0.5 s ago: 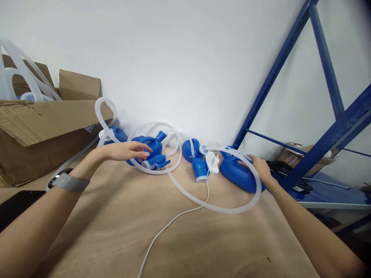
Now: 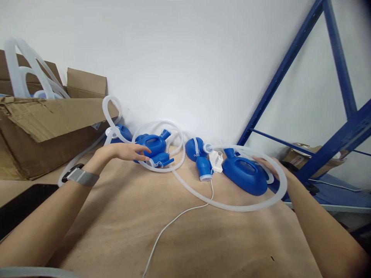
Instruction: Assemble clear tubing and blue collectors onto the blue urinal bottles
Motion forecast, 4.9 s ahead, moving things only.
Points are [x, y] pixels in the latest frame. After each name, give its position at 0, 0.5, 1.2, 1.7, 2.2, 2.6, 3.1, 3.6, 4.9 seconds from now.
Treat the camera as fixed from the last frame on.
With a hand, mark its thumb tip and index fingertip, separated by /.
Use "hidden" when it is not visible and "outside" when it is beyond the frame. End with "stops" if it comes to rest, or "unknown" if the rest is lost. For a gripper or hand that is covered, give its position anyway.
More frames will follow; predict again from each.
blue collector cup with handle: [161, 160] [160, 161] [159, 163] [158, 176] [158, 179] [158, 185] [161, 179] [163, 181] [161, 182]
clear plastic lid with tab: hidden [150, 165] [151, 168] [151, 184] [149, 185] [152, 181] [131, 162] [112, 180] [112, 180]
white plastic ring insert: [151, 162] [151, 164] [152, 167] [152, 184] [149, 184] [149, 182] [150, 179] [150, 180] [143, 183]
right hand: [254, 154]/[258, 152] [178, 163]/[173, 158] [164, 169]/[161, 167] [158, 189]/[160, 189] [156, 206]/[158, 184] [160, 187]/[158, 178] [167, 185]/[165, 177] [170, 185]/[164, 179] [166, 190]/[159, 183]

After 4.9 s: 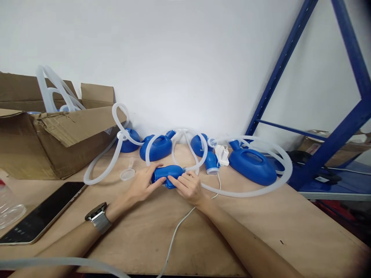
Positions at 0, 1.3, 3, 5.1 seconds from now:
blue collector cup with handle: [168, 175] [161, 174] [157, 167] [151, 162]
clear corrugated tube: [174, 130] [182, 119] [165, 138] [165, 181]
left hand: [162, 176]/[162, 164] [156, 180]/[157, 171] [154, 162]/[158, 173] [151, 165]/[145, 158]
right hand: [173, 182]/[166, 176] [185, 162]/[186, 168] [179, 129]/[180, 138] [168, 158]/[175, 151]

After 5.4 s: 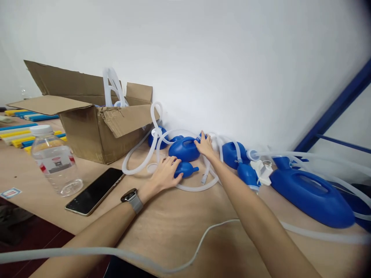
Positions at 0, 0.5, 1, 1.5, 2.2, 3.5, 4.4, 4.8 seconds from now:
blue urinal bottle: [184, 148] [183, 156] [180, 156] [181, 156] [183, 158] [182, 161] [185, 161] [185, 162]
blue collector cup with handle: [184, 170] [188, 187] stops
clear corrugated tube: [194, 189] [200, 206] [196, 220] [194, 229] [191, 219] [188, 229] stops
white plastic connector cap: hidden hidden hidden hidden [209, 148] [201, 155] stops
left hand: [182, 173]/[182, 161] [181, 166]/[179, 154] [185, 169]/[184, 156] [184, 163]/[183, 156] [183, 163]/[183, 157] [180, 163]/[175, 155] stops
right hand: [197, 140]/[203, 132] [193, 139]/[197, 140] [192, 136]/[191, 133] [197, 130]/[200, 129] [211, 125]/[213, 126] [197, 156]/[203, 158] [200, 157]/[206, 164] [202, 157]/[208, 164]

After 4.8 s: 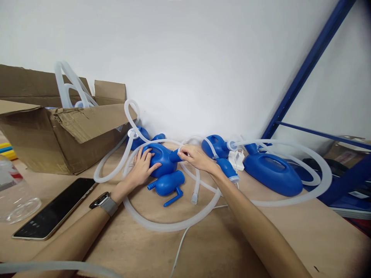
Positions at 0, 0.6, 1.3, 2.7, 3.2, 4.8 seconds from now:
blue urinal bottle: [159, 160] [163, 159] [178, 156] [180, 158] [177, 156] [167, 159]
white plastic connector cap: [180, 153] [182, 156] [169, 160] [166, 158] [147, 148] hidden
left hand: [159, 162]/[155, 155] [157, 159]/[161, 153] [174, 166]/[170, 168] [165, 164]/[163, 164] [156, 145]/[144, 155] [135, 170]/[130, 174]
right hand: [178, 153]/[185, 159] [179, 169]/[175, 148] [168, 166]/[163, 156] [165, 166]/[161, 154] [154, 170]/[157, 154] [163, 162]/[165, 145]

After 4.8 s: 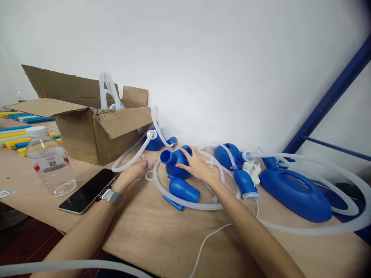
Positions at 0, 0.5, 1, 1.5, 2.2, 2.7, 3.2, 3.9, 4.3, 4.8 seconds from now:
blue urinal bottle: [181, 162] [177, 163] [184, 163] [184, 163] [185, 167] stops
white plastic ring insert: [150, 175] [150, 175] [150, 175] [155, 167] [160, 151] [162, 153] [161, 154] [163, 155] stops
right hand: [177, 164]/[180, 148] [177, 160]/[179, 147] [185, 156]/[185, 147] [185, 156]/[185, 147] [185, 162]/[184, 151] [190, 156]/[187, 151] stops

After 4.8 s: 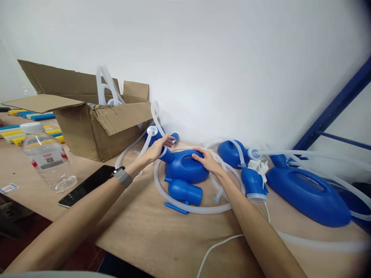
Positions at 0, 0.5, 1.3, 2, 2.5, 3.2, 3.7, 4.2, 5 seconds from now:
blue collector cup with handle: [184, 192] [184, 192] [196, 159] [200, 172] [183, 159] [180, 160] [177, 161] [180, 167] [185, 169]
white plastic connector cap: hidden hidden [187, 146] [178, 170] [163, 162] [162, 163] [158, 164] [162, 165] [168, 168]
left hand: [166, 134]/[174, 141] [141, 172]/[144, 173] [193, 139]/[191, 142] [186, 160]/[183, 164] [164, 149]/[170, 155] [157, 151]/[167, 146] [158, 151]/[165, 153] unknown
right hand: [191, 154]/[189, 150] [183, 173]/[184, 168] [198, 177]/[191, 147] [206, 187]/[199, 162] [186, 164]/[188, 143] [180, 161]/[188, 149] [189, 156]/[180, 147] [180, 174]/[177, 151] [184, 171]/[182, 159]

